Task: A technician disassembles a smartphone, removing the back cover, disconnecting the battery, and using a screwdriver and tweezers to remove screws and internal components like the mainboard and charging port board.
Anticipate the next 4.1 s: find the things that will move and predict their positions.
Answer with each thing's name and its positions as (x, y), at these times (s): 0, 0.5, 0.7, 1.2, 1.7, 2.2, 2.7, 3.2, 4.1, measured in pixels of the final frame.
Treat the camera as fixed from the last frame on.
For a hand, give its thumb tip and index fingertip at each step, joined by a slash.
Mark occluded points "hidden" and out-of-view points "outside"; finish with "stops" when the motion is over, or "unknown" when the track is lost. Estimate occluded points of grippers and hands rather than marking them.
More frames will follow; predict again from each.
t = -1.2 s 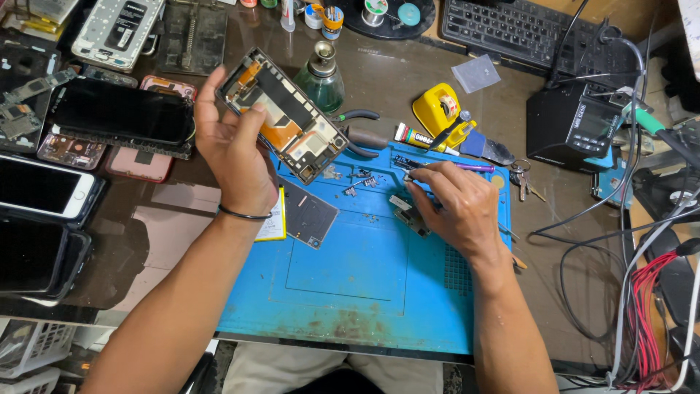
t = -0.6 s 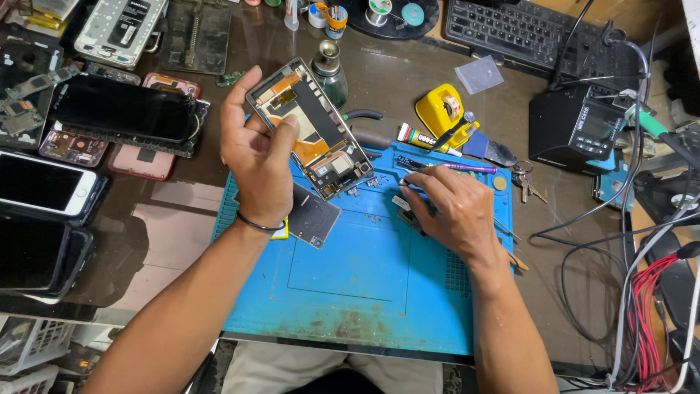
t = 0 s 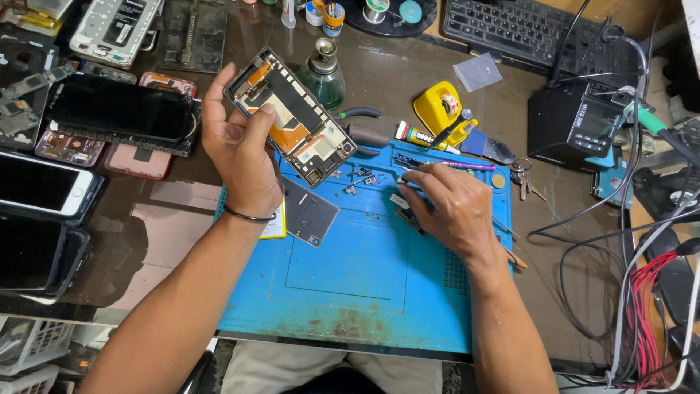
opened smartphone chassis with orange flex cable: (290, 116) (289, 115) (289, 115) (294, 117) (270, 107) (247, 95) (263, 100) (275, 105) (305, 129)
tiny phone camera module: (401, 181) (485, 146) (500, 143) (487, 147) (602, 143) (402, 183) (376, 194) stops
left hand: (267, 109)/(230, 69) (266, 109)/(227, 69) (267, 109)/(229, 69) (271, 110)/(231, 68) (246, 103)/(209, 65) (219, 93)/(177, 62) (236, 97)/(197, 64) (253, 102)/(213, 65) (287, 117)/(259, 75)
right hand: (400, 184)/(408, 178) (483, 150)/(489, 149) (500, 148)/(503, 146) (491, 152)/(494, 150) (604, 149)/(599, 153) (404, 186)/(409, 178) (378, 198)/(383, 191) (413, 172)/(417, 170) (463, 203)/(466, 197)

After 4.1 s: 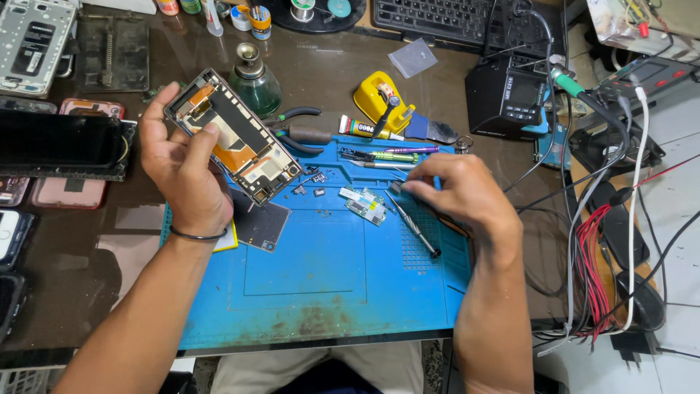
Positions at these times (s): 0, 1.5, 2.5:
opened smartphone chassis with orange flex cable: (233, 137) (248, 141) (270, 156)
phone mainboard with white label: (364, 205) (406, 196) (375, 230)
left hand: (212, 127)/(174, 89) (227, 133)/(193, 93) (249, 143)/(222, 100)
right hand: (406, 188)/(409, 182) (416, 209)/(427, 199) (369, 228)/(371, 220)

